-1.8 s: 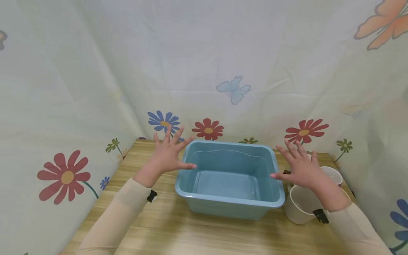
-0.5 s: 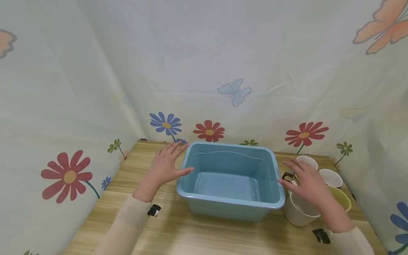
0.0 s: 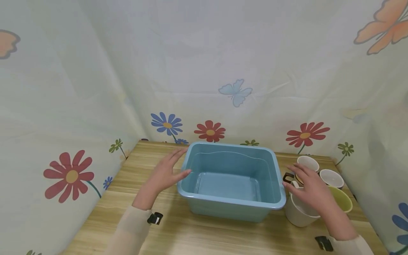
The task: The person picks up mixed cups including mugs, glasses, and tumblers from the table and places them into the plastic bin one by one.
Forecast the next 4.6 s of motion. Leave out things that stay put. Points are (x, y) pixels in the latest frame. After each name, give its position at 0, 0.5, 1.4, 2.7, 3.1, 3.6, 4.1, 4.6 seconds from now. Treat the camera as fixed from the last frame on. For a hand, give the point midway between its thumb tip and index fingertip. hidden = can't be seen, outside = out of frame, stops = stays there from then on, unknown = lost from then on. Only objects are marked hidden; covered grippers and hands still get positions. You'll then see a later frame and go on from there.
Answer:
left hand: (186, 159) (184, 166) (181, 177) (185, 181) stops
right hand: (279, 175) (286, 181) (292, 194) (289, 197) (289, 198) (291, 197) stops

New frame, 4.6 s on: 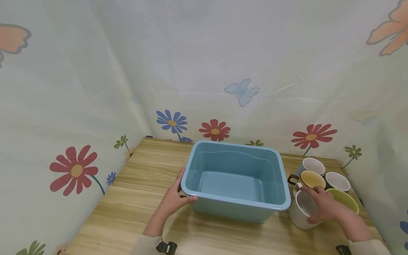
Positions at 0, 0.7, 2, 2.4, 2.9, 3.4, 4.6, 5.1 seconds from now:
white ceramic mug: (303, 210) (304, 211) (310, 213) (313, 211) (315, 209) (317, 201) (326, 188) (327, 183)
right hand: (298, 201) (297, 201) (302, 203) (305, 202) (307, 199) (311, 192) (320, 177) (323, 172)

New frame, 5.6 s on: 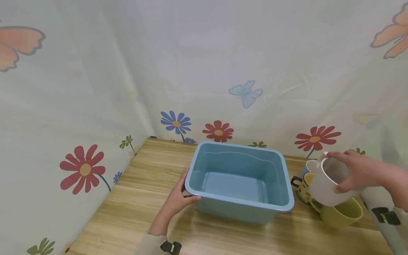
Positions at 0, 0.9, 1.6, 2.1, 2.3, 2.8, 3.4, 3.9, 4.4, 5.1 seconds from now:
white ceramic mug: (330, 181) (318, 171) (301, 166) (290, 165) (285, 165) (275, 164) (263, 164) (253, 165) (247, 168) (240, 169)
right hand: (326, 171) (311, 160) (293, 158) (282, 157) (279, 156) (266, 156) (254, 157) (244, 159) (238, 162) (232, 163)

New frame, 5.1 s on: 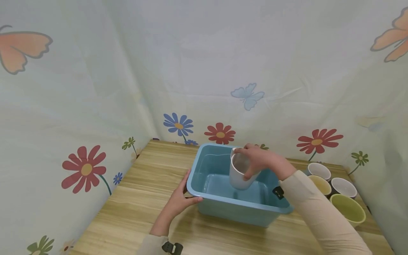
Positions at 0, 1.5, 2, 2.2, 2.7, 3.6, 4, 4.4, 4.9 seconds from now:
white ceramic mug: (242, 171) (220, 173) (219, 175) (217, 176) (216, 177) (215, 178) stops
right hand: (233, 164) (212, 166) (210, 167) (209, 168) (208, 170) (207, 171) stops

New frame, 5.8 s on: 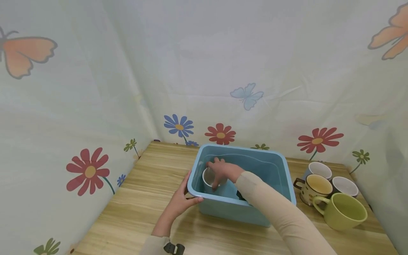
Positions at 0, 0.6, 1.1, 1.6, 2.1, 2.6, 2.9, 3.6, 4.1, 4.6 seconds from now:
right hand: (204, 176) (204, 177) (204, 176) (208, 173) (211, 169) (214, 166) (216, 165) (224, 162) (229, 161) (235, 160)

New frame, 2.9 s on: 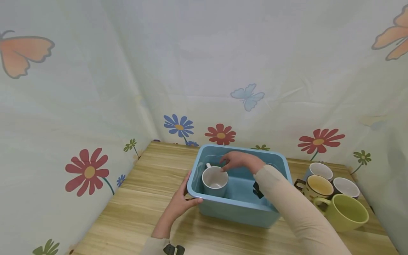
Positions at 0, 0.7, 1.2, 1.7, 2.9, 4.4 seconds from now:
right hand: (216, 166) (224, 163) (229, 162) (235, 161) (257, 167) (288, 171)

